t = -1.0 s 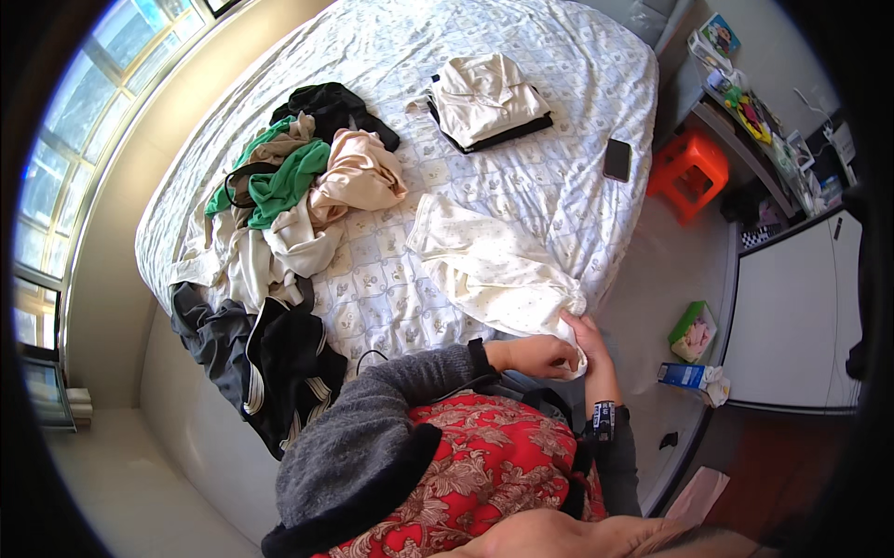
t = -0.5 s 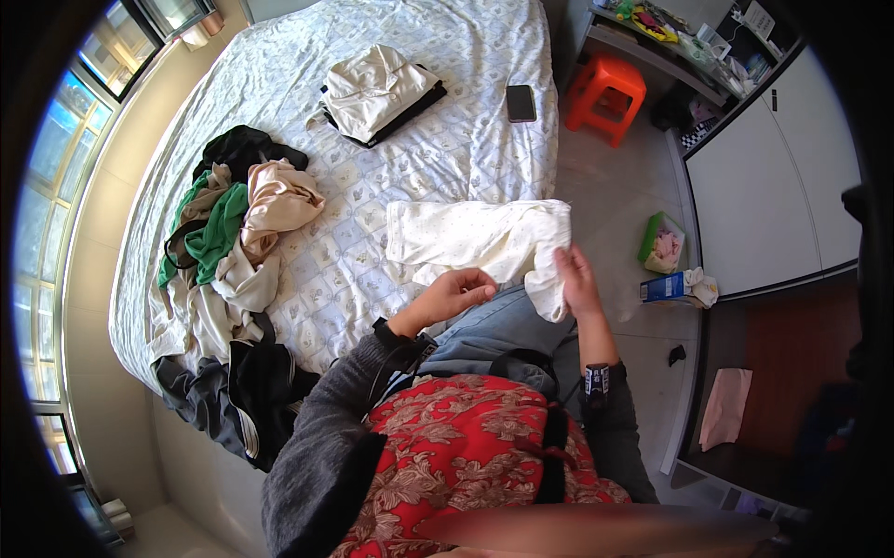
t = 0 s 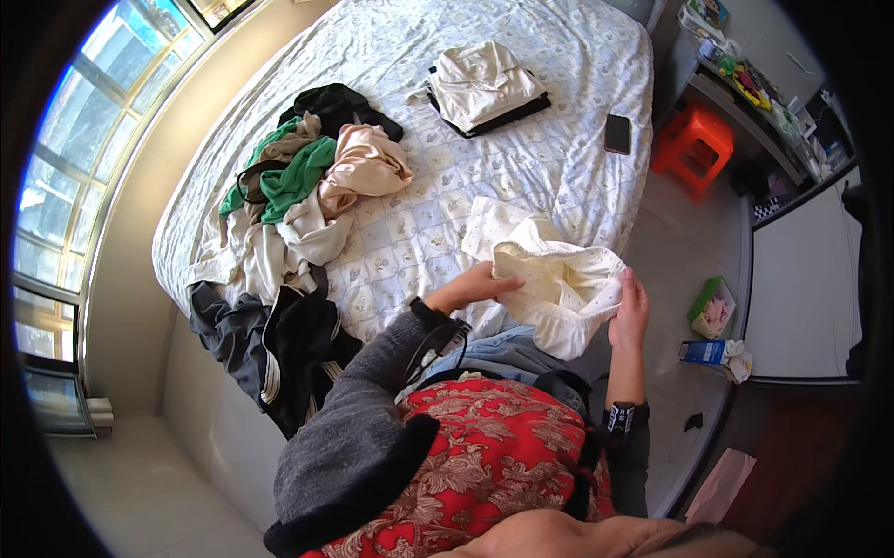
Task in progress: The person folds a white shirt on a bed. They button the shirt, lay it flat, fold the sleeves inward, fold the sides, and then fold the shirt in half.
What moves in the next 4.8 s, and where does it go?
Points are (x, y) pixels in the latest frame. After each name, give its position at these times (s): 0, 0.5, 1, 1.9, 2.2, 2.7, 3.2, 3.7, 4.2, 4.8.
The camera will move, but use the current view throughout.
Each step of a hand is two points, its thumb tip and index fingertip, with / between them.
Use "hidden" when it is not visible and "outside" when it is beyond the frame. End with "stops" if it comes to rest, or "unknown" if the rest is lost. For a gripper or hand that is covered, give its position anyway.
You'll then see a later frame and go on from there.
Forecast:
white dotted pants: (548, 276) (518, 280) (560, 281) (555, 299) (571, 275) (559, 245) (562, 270) (562, 284) (573, 279) (604, 231)
left hand: (523, 282)/(520, 285) (554, 271)/(558, 255) (581, 266)/(594, 261) (562, 305)/(568, 300) (574, 215)/(590, 200) (430, 110)/(440, 91) (453, 185)/(455, 177) (564, 287)/(576, 283) (562, 282)/(577, 271) (531, 149)/(518, 118)
right hand: (626, 273)/(615, 270) (577, 364)/(564, 365) (582, 316)/(574, 293) (600, 274)/(598, 265) (593, 277)/(612, 257) (633, 290)/(627, 291) (641, 280)/(622, 273) (519, 332)/(503, 301) (630, 273)/(631, 256) (691, 252)/(669, 252)

